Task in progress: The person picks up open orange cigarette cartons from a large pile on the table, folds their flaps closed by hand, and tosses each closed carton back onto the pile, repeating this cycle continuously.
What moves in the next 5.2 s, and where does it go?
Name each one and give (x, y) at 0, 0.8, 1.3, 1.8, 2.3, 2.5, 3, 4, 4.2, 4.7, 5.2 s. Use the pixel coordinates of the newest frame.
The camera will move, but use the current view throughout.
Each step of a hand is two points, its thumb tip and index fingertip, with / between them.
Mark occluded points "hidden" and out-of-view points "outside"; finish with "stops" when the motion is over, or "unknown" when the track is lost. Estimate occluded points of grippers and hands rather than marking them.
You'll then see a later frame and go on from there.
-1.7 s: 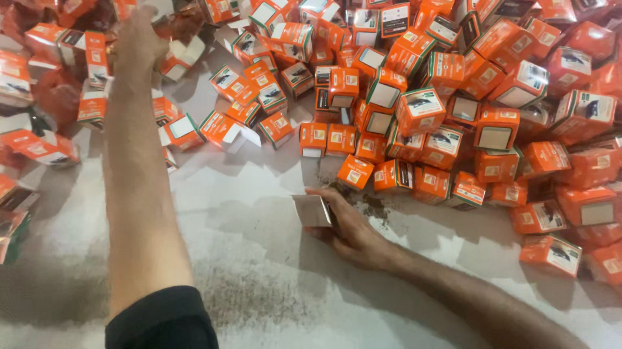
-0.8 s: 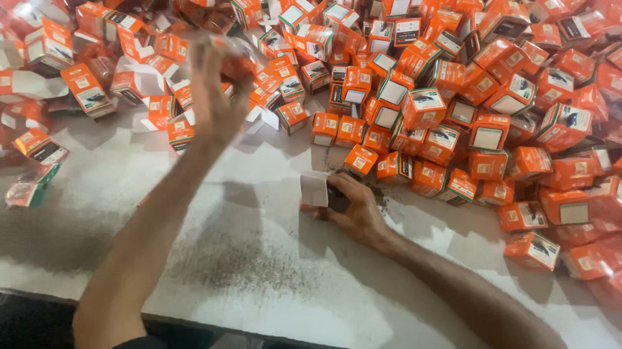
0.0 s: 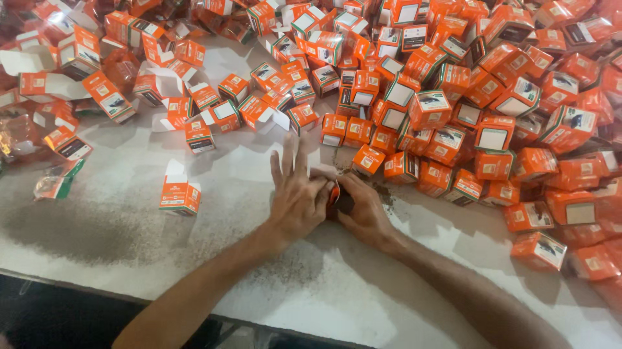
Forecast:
orange carton: (328, 194) (316, 189) (324, 190) (326, 186) (323, 185) (373, 91) hidden hidden hidden hidden hidden
orange carton: (302, 117) (302, 117) (302, 117) (302, 117) (302, 117) (302, 117) (331, 148) (314, 181) (317, 190) (313, 180) (312, 178)
orange and clear plastic packet: (332, 197) (315, 187) hidden hidden hidden hidden hidden hidden hidden hidden hidden
left hand: (328, 186)/(328, 176) (315, 192)/(322, 180) (318, 183)/(325, 177) (320, 193)/(317, 185) (306, 195)/(316, 179) (298, 144)/(296, 118) (304, 182)/(306, 145) outside (227, 6)/outside (247, 78)/(246, 50) (350, 41)/(333, 25)
right hand: (334, 211)/(330, 177) (332, 211)/(325, 178) (335, 210)/(331, 188) (328, 202)/(334, 168) (331, 199)/(325, 161) (345, 142)/(374, 103) (313, 174)/(321, 151) (317, 201)/(315, 164) (320, 209)/(317, 172) (313, 199)/(314, 163) (312, 194)/(313, 161)

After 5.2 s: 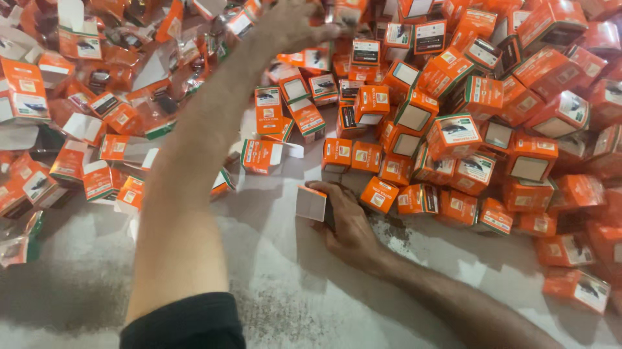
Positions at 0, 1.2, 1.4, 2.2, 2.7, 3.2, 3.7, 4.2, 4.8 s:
orange carton: (312, 205) (260, 62) (239, 33) (285, 255) (328, 218) (329, 228) (328, 217) stops
orange and clear plastic packet: hidden hidden hidden hidden (231, 165) (324, 229) (325, 210) (327, 222) (323, 220)
bunch of orange cartons: (270, 131) (200, 68) (177, 79) hidden hidden hidden hidden hidden hidden
left hand: (347, 35)/(325, 14) (214, 86)/(152, 53) (95, 17)/outside (188, 110)/(168, 88) (238, 172)/(231, 159) (320, 236)/(327, 216) (340, 231)/(329, 211) (328, 218)/(321, 191) (310, 221)/(323, 204)
right hand: (314, 221)/(312, 186) (244, 82)/(272, 59) (222, 31)/(265, 1) (298, 271)/(287, 230) (328, 239)/(334, 203) (340, 236)/(335, 207) (339, 236)/(335, 206) (344, 237)/(337, 204) (335, 235)/(328, 207)

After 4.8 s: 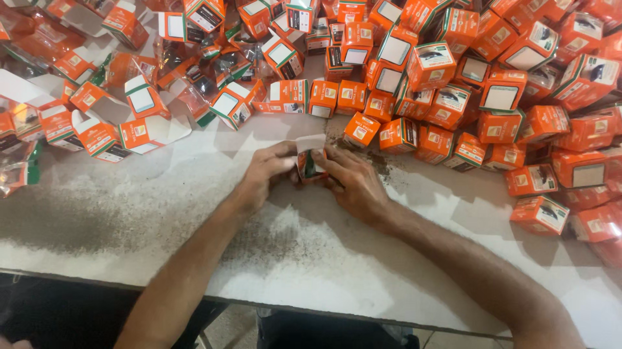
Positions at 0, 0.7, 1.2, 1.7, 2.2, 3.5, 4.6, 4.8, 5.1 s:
orange carton: (311, 162) (316, 165) (310, 167) (335, 100) (334, 121) stops
orange carton: (233, 105) (233, 105) (233, 105) (306, 136) (294, 148) (301, 146) (300, 156) stops
orange and clear plastic packet: (194, 102) (194, 102) (194, 102) (194, 102) (221, 113) (301, 154) (298, 160) hidden hidden
left hand: (297, 165)/(310, 151) (315, 173)/(315, 161) (302, 171)/(298, 155) (286, 163)/(288, 134) (206, 123)/(216, 98) (300, 151)/(298, 140) (295, 153)/(298, 134) (303, 177)/(304, 149) (301, 167)/(301, 155)
right hand: (322, 183)/(316, 154) (325, 179)/(334, 150) (323, 172)/(325, 136) (307, 160)/(301, 137) (306, 175)/(310, 135) (316, 178)/(312, 135) (320, 174)/(308, 148) (323, 174)/(320, 148) (320, 173)/(323, 146)

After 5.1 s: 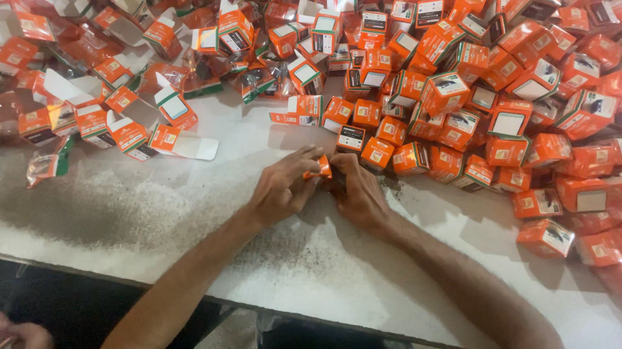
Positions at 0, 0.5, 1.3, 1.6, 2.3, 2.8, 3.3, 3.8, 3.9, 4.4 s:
orange carton: (319, 168) (316, 179) (462, 97) stops
orange carton: (302, 111) (302, 111) (310, 171) (318, 165) (316, 156) (317, 162) (314, 162) (312, 160) (312, 160) (318, 166)
orange and clear plastic packet: (258, 85) (258, 85) (261, 83) (261, 95) (321, 161) (312, 171) (315, 165) (309, 161) (311, 162) hidden
left hand: (315, 180)/(316, 168) (304, 167)/(299, 145) (258, 90)/(257, 70) (259, 109)/(251, 94) (318, 177)/(314, 159) (313, 160)/(309, 142) (309, 173)/(308, 151) (302, 167)/(309, 154) (300, 163)/(307, 155) (313, 178)/(321, 158)
right hand: (331, 187)/(336, 162) (335, 176)/(327, 149) (309, 194)/(321, 159) (317, 187)/(323, 153) (319, 187)/(319, 157) (321, 187)/(320, 159) (325, 185)/(323, 155) (326, 181)/(321, 156) (327, 182)/(320, 157) (329, 181)/(337, 156)

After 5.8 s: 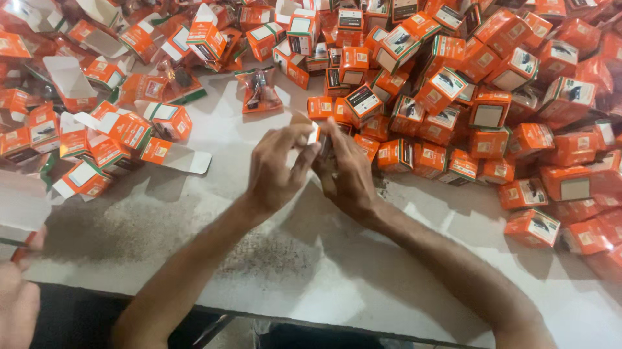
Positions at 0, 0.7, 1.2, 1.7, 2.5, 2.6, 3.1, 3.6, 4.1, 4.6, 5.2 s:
orange carton: (311, 134) (301, 164) (303, 160) (303, 161) (296, 158) (296, 164) (296, 165) (301, 166) (306, 164) (373, 66) hidden
orange carton: hidden hidden hidden hidden (262, 84) (262, 84) (262, 84) (262, 84) (262, 84) (276, 86) (288, 171)
orange and clear plastic packet: (259, 91) (255, 111) (305, 165) (304, 169) (299, 166) (300, 167) (296, 166) hidden hidden hidden hidden
left hand: (303, 132)/(298, 121) (260, 125)/(253, 118) (308, 178)/(299, 155) (311, 180)/(300, 166) (296, 158)/(282, 138) (294, 158)/(289, 146) (281, 161)/(287, 157) (297, 181)/(301, 159) (299, 185)/(299, 172) (267, 98)/(275, 65) (211, 74)/(180, 63)
right hand: (313, 165)/(333, 116) (307, 186)/(308, 157) (317, 183)/(309, 156) (315, 185)/(312, 156) (311, 186)/(310, 150) (311, 188)/(312, 147) (314, 184)/(304, 159) (314, 181)/(318, 158) (311, 182)/(314, 150) (310, 153)/(333, 108) (295, 188)/(295, 153)

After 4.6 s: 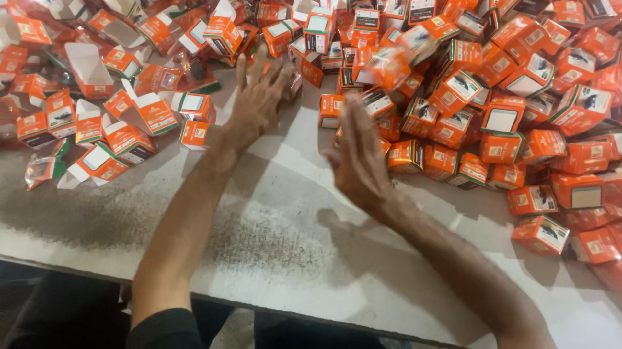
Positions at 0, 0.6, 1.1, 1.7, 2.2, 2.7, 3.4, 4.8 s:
orange carton: (289, 83) (297, 169) (301, 166) (304, 169) (298, 160) (300, 160) (305, 163) hidden
orange carton: hidden hidden hidden hidden (312, 118) (312, 118) (312, 118) (302, 167)
orange and clear plastic packet: (192, 76) (201, 73) (201, 58) (304, 173) (301, 164) (300, 162) hidden hidden
left hand: (279, 95)/(289, 62) (224, 69)/(195, 56) (205, 55)/(183, 33) (296, 181)/(300, 163) (304, 158)/(304, 148) (288, 155)/(300, 149) (306, 172)/(300, 160) (253, 78)/(248, 59)
right hand: (320, 152)/(346, 107) (303, 186)/(304, 151) (306, 188)/(306, 155) (312, 184)/(306, 152) (310, 183)/(318, 144) (316, 181)/(306, 153) (312, 179)/(321, 155) (301, 181)/(308, 146)

